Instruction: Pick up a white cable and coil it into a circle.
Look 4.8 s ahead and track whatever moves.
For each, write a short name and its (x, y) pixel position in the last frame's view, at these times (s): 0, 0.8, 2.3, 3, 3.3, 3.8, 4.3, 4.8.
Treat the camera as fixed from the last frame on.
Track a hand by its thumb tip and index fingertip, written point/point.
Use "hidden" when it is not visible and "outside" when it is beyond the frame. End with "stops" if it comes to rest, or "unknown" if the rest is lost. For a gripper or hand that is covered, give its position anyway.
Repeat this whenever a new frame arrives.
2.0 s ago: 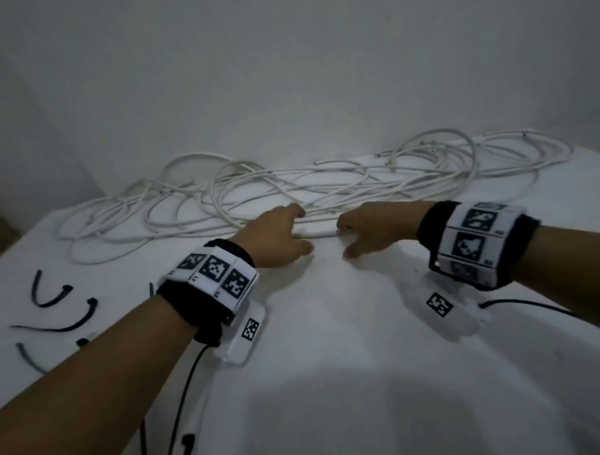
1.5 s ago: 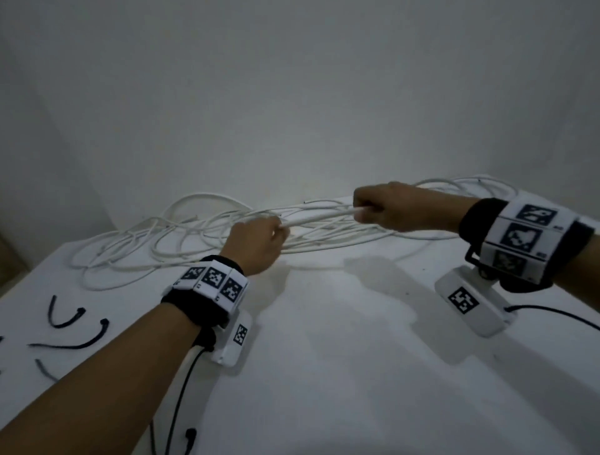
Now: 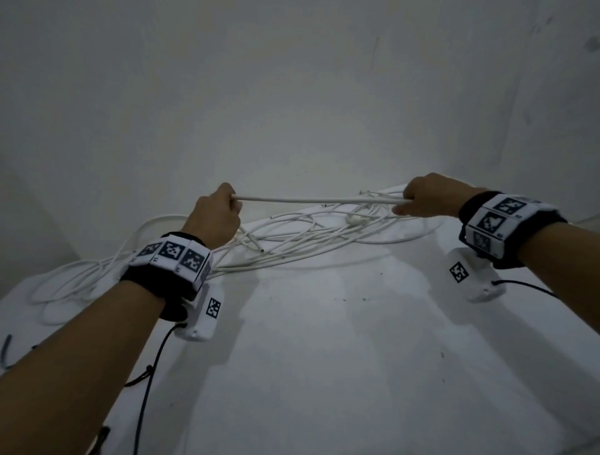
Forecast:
thick white cable: (317, 200) (311, 234) (335, 267) (318, 277) (334, 235) outside (358, 149) (334, 213)
left hand: (234, 197)/(232, 204) (242, 205)/(235, 208) (254, 219)/(247, 225) (235, 224)/(227, 231) (232, 196)/(234, 211) (244, 139)/(242, 173) (263, 147)/(274, 188) (209, 183)/(223, 209)
right hand: (393, 206)/(416, 213) (375, 199)/(383, 160) (429, 168)/(426, 144) (395, 163)/(385, 155) (414, 132)/(405, 117) (487, 129)/(487, 162) (434, 224)/(433, 224) (524, 442)/(429, 388)

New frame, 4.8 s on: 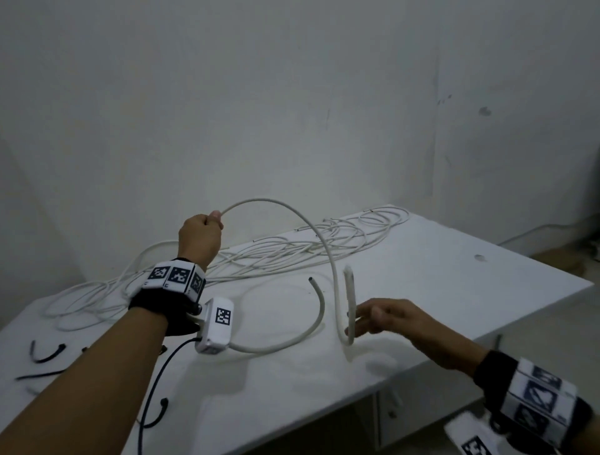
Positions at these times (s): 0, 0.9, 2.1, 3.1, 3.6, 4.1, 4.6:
thick white cable: (291, 220) (297, 235) (283, 261) (263, 231) (234, 205) (255, 235) (286, 249)
left hand: (215, 208)/(223, 225) (258, 192)/(264, 214) (235, 218)/(244, 226) (238, 166)/(246, 178) (188, 151)/(194, 163) (196, 191)/(206, 200) (236, 222)/(244, 232)
right hand: (371, 311)/(348, 317) (266, 193)/(263, 208) (290, 204)/(303, 213) (274, 172)/(284, 176) (280, 291)/(304, 301) (313, 299)/(299, 298) (335, 236)/(322, 229)

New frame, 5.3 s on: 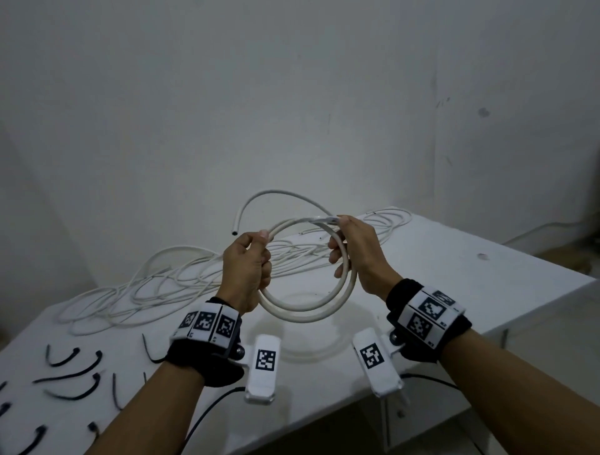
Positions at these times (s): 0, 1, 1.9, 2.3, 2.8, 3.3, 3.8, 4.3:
thick white cable: (304, 265) (309, 267) (313, 266) (315, 282) (299, 291) (283, 309) (225, 335) (108, 392)
left hand: (266, 229)/(266, 241) (261, 223)/(280, 238) (261, 257)/(280, 260) (283, 279)/(286, 285) (267, 273)/(278, 264) (265, 273)/(266, 275) (218, 292)/(214, 298) (104, 326)/(119, 321)
right hand: (341, 217)/(325, 227) (342, 220)/(350, 234) (342, 212)/(343, 236) (334, 224)/(340, 247) (319, 237)/(324, 255) (299, 253)/(305, 270) (236, 271)/(242, 291) (186, 306)/(179, 315)

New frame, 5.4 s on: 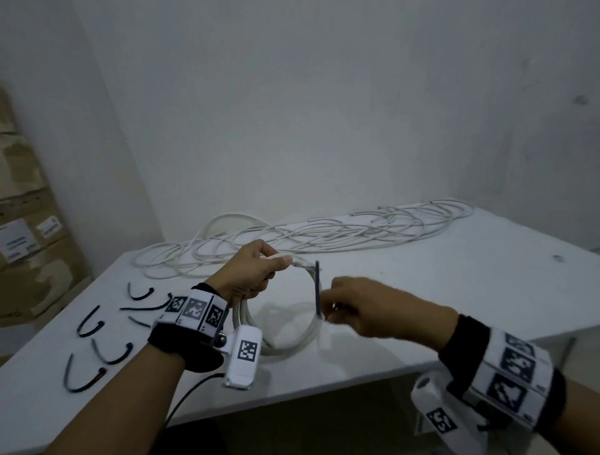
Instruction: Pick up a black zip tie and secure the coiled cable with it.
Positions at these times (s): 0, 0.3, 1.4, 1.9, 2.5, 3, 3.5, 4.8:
thick white cable: (278, 306) (308, 297) (312, 297) (314, 299) (317, 299) (317, 297) (316, 297) (333, 299)
black zip tie: (318, 289) (301, 287) (321, 247) (324, 249) (328, 259) (324, 259) (322, 248) (331, 232)
left hand: (290, 254)/(276, 256) (299, 250)/(305, 257) (311, 237)/(312, 243) (315, 237)/(316, 245) (319, 240)/(319, 247) (317, 238)/(315, 248) (314, 240)/(314, 252) (336, 247)/(333, 251)
right hand: (327, 316)/(323, 317) (319, 310)/(311, 310) (322, 236)/(333, 219) (331, 232)/(321, 218) (330, 247)/(319, 241) (320, 235)/(318, 240) (315, 235)/(319, 243) (326, 201)/(337, 214)

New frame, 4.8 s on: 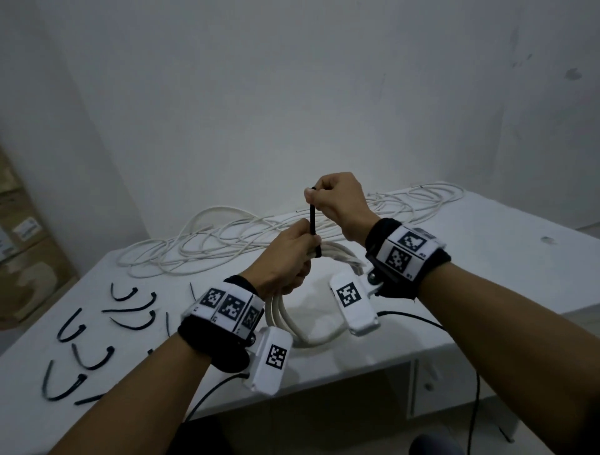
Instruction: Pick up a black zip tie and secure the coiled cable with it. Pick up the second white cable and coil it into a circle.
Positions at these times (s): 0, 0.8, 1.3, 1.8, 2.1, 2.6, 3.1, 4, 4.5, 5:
thick white cable: (314, 295) (328, 296) (401, 292) (417, 292) stops
black zip tie: (313, 223) (309, 219) (386, 236) (411, 250) stops
thin white cable: hidden hidden hidden hidden hidden hidden (335, 210) (360, 115) (363, 169) (346, 191)
left hand: (317, 239)/(314, 244) (321, 223)/(308, 236) (370, 295)/(352, 268) (376, 289)/(373, 276) (388, 273)/(373, 269) (321, 237)/(314, 228) (311, 233)/(307, 225) (296, 138)/(302, 152) (308, 163)/(317, 182) (297, 157)/(306, 178)
right hand: (306, 191)/(317, 205) (334, 236)/(343, 250) (403, 238)/(411, 257) (443, 269)/(439, 263) (433, 266)/(436, 253) (368, 227)/(366, 221) (364, 203)/(364, 205) (407, 132)/(410, 157) (416, 120)/(409, 139) (376, 196)/(374, 201)

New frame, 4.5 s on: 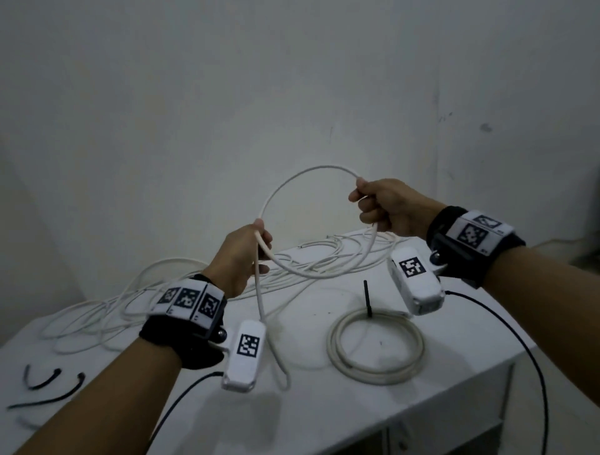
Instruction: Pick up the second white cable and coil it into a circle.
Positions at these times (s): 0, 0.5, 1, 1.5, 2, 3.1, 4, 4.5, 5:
thin white cable: (314, 225) (297, 249) (296, 289) (294, 281) (269, 286) (256, 281) (274, 283) (283, 298) (293, 299)
left hand: (259, 220)/(268, 240) (245, 216)/(255, 240) (266, 225)/(278, 245) (253, 250)/(274, 248) (245, 233)/(253, 242) (207, 234)/(217, 240) (239, 238)/(241, 238) (260, 239)/(267, 257) (268, 257)/(269, 282)
right hand: (359, 178)/(354, 196) (329, 251)/(327, 256) (286, 232)/(291, 227) (293, 230)/(298, 243) (285, 250)/(277, 252) (302, 298)/(304, 278) (311, 262)/(303, 246) (281, 249)/(285, 255) (289, 243)/(295, 250)

